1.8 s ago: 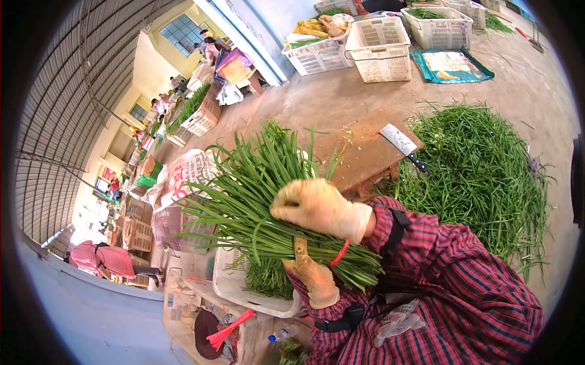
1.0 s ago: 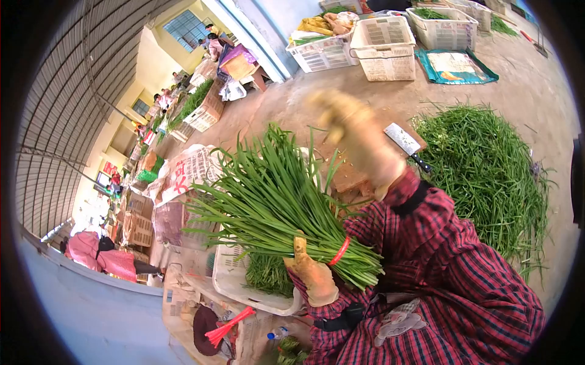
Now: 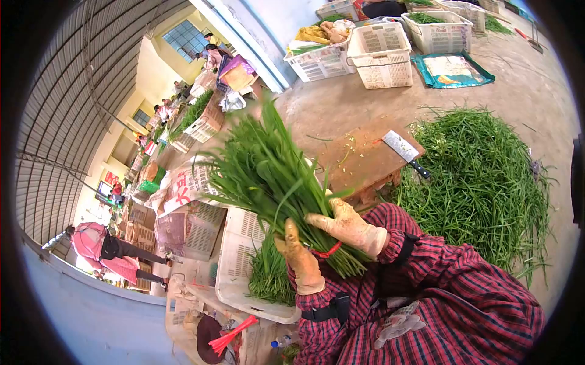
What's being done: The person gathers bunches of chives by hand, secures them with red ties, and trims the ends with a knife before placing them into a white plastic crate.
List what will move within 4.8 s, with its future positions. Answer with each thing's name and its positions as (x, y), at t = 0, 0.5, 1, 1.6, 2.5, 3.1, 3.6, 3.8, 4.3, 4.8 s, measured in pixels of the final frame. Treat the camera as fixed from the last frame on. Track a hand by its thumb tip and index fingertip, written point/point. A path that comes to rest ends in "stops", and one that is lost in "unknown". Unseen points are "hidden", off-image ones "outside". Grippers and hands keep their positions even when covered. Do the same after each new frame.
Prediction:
chive bunch bound with a red tie: (288, 196) (302, 192) (317, 198) (232, 333) outside outside stops
red tie strip: hidden hidden hidden hidden (328, 336) (337, 328) (311, 336) (290, 342) (292, 200) (353, 157)
left hand: (296, 222)/(285, 211) (289, 229)/(281, 219) (322, 266)/(328, 251) (255, 351)/(258, 334) outside (334, 335)/(334, 339) (331, 344)/(329, 345) (318, 347)/(317, 348) (293, 222)/(290, 222) (341, 173)/(339, 172)
right hand: (311, 216)/(311, 192) (323, 202)/(318, 189) (334, 182)/(327, 181) (339, 210)/(331, 207) (352, 204)/(348, 202) (349, 207)/(347, 206) (349, 204)/(345, 205) (351, 203)/(345, 204) (361, 194)/(352, 197) (367, 186)/(360, 188)

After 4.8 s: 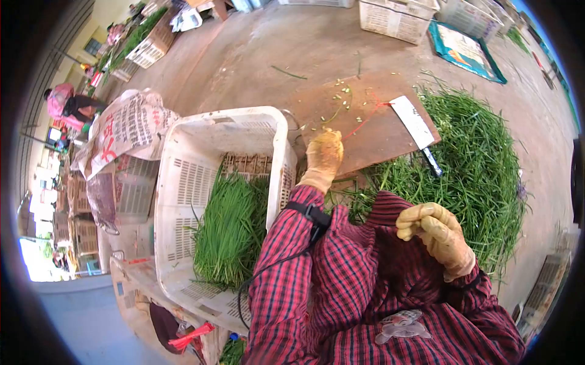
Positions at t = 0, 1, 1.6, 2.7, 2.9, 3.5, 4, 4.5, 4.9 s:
red tie strip: (362, 122) (351, 138) stops
white plastic crate of loose chives: (224, 210) (221, 229) (215, 208) (211, 197) (214, 203) (218, 214) (216, 221) (215, 235) (220, 227)
left hand: (339, 142)/(336, 140) (231, 324)/(214, 326) (234, 294)/(227, 295) (183, 287)/(170, 285) (198, 297)/(183, 298) (210, 308)/(203, 309) (221, 313)/(215, 314) (257, 323)/(257, 318) (276, 313)/(269, 301)
right hand: (427, 218)/(412, 215) (285, 241)/(287, 238) (251, 180)/(253, 179) (258, 243)/(265, 228) (264, 224)/(270, 213) (290, 230)/(302, 204) (279, 206)/(281, 196) (276, 173)/(284, 154) (263, 201)/(272, 194)

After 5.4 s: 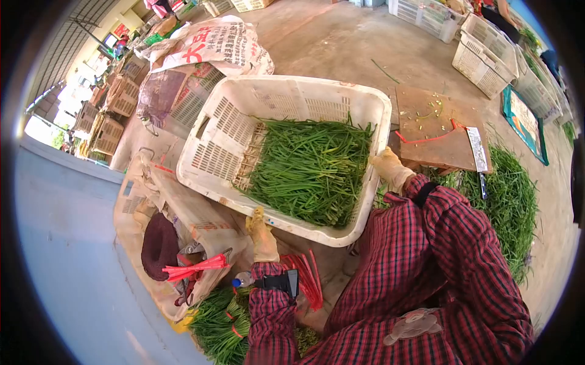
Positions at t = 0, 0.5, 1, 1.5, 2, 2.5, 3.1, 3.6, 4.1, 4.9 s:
white plastic crate of loose chives: (288, 160) (292, 149) (308, 143) (308, 142) (311, 141) (314, 129) (324, 127) (327, 128) (323, 123) (297, 138)
untied handful of chives: hidden hidden hidden hidden hidden hidden (335, 141) (337, 140) (325, 132) (323, 134)
left hand: (257, 213)/(258, 209) (266, 210)/(266, 207) (313, 195)/(311, 192) (282, 214)/(281, 202) (289, 214)/(285, 204) (345, 157)/(331, 119) (353, 152)/(347, 119) (351, 148)/(350, 132) (322, 131)/(318, 121) (329, 139)/(327, 121)
right hand: (370, 159)/(381, 153) (369, 141)/(377, 137) (374, 104)/(377, 102) (390, 136)/(399, 122) (389, 133)/(395, 119) (390, 129)/(396, 115) (389, 129)/(398, 114) (388, 131)/(397, 115) (389, 123)/(399, 102) (333, 137)/(327, 123)

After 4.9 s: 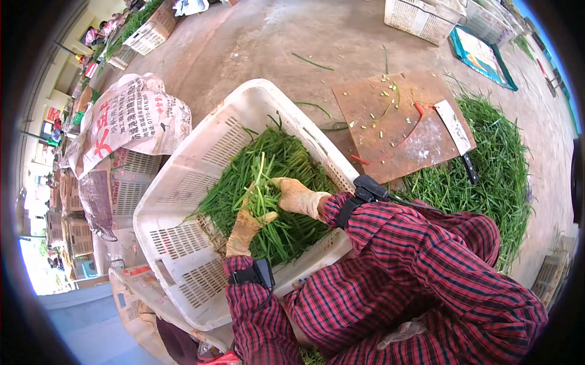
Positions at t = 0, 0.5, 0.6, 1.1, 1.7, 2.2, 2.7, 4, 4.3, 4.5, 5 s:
untied handful of chives: (263, 205) (260, 204) (259, 205) (255, 206) (167, 246) hidden (552, 211) (530, 241) (531, 247) (522, 249) (502, 241)
left hand: (273, 212)/(261, 186) (271, 213)/(257, 187) (271, 213)/(259, 187) (264, 208)/(255, 188) (134, 263)/(116, 245) (513, 311)/(531, 302) (525, 276)/(540, 271) (533, 215)/(527, 202) (535, 232)/(528, 232) (539, 236)/(529, 241) (531, 236)/(523, 254)
right hand: (277, 202)/(263, 186) (271, 202)/(255, 187) (270, 202)/(254, 189) (263, 200)/(244, 172) (287, 213)/(280, 222) unknown

